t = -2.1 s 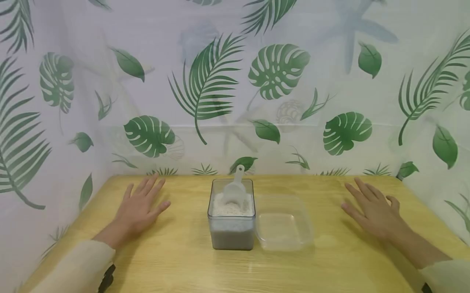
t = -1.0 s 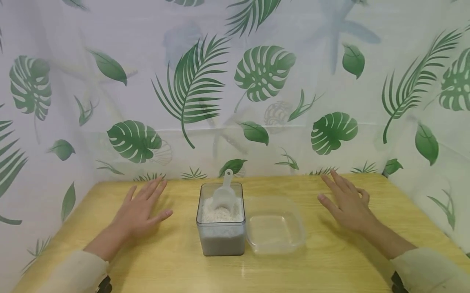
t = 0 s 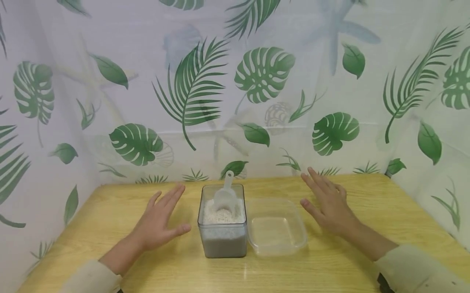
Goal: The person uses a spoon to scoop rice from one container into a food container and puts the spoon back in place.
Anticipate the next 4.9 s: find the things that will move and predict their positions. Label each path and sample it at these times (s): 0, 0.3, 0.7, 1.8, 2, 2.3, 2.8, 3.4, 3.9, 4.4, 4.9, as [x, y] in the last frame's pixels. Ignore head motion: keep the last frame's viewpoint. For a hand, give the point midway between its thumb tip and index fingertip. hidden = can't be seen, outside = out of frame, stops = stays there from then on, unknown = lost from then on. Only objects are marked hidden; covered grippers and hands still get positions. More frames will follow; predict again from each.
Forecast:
translucent white plastic scoop: [226, 195] [226, 195] [226, 195] [226, 195] [226, 195] [226, 195] [226, 195] [226, 195] [227, 203] stops
left hand: [199, 200] [205, 210] [212, 210] [220, 213] [212, 206] [210, 195] [209, 201] stops
right hand: [303, 183] [296, 185] [290, 188] [288, 192] [288, 192] [288, 189] [265, 170] [230, 177] [245, 190] stops

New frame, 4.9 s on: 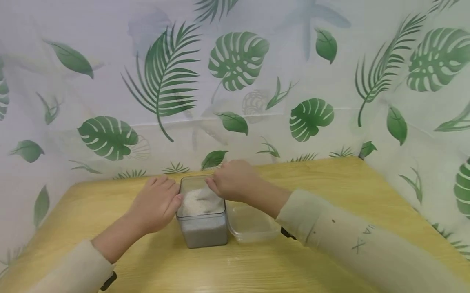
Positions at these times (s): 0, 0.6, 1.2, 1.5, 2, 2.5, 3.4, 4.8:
right hand: [225, 180] [229, 183] [230, 180] [230, 184] [229, 182] [232, 181] [232, 187] [238, 192]

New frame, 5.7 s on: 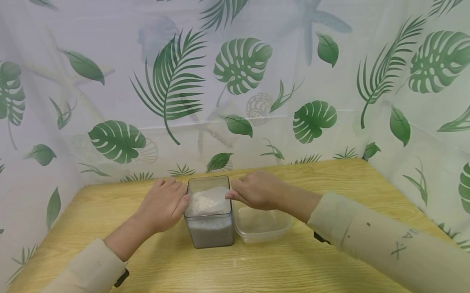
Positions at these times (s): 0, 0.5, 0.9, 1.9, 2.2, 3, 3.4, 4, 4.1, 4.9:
translucent white plastic scoop: [219, 198] [217, 196] [218, 192] [243, 187] [251, 186] [268, 194] [266, 200] [268, 201] [269, 201] [272, 198]
right hand: [245, 192] [246, 190] [251, 186] [274, 184] [282, 184] [295, 191] [292, 196] [293, 196] stops

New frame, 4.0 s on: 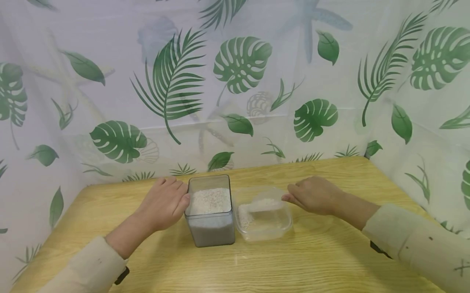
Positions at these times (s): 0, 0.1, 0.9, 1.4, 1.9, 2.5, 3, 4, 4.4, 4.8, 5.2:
translucent white plastic scoop: [269, 200] [269, 200] [273, 197] [265, 211] [263, 211] [259, 175] [239, 177] [212, 197] stops
right hand: [294, 195] [295, 195] [297, 194] [286, 206] [284, 204] [281, 176] [262, 177] [231, 185] [234, 190] [235, 193] [234, 196]

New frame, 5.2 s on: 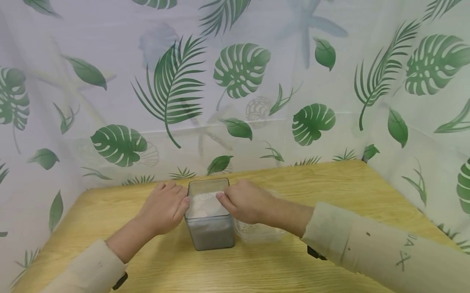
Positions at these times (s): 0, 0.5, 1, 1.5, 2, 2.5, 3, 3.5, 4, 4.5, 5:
translucent white plastic scoop: [211, 203] [214, 203] [216, 200] [216, 201] [226, 195] [244, 188] [277, 186] [293, 193] [293, 191] [262, 173] [217, 178]
right hand: [234, 198] [239, 200] [244, 201] [245, 198] [258, 192] [273, 186] [302, 186] [315, 191] [312, 188] [283, 172] [244, 169]

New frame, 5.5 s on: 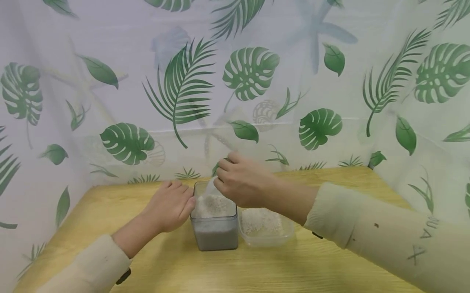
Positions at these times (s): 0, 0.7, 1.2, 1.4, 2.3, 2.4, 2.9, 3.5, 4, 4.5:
translucent white plastic scoop: [213, 191] [210, 202] [213, 204] [214, 204] [218, 206] [218, 206] [221, 205] [223, 202] [229, 198] [243, 196]
right hand: [236, 182] [235, 191] [239, 195] [238, 198] [240, 202] [240, 202] [245, 201] [249, 197] [260, 194] [272, 192]

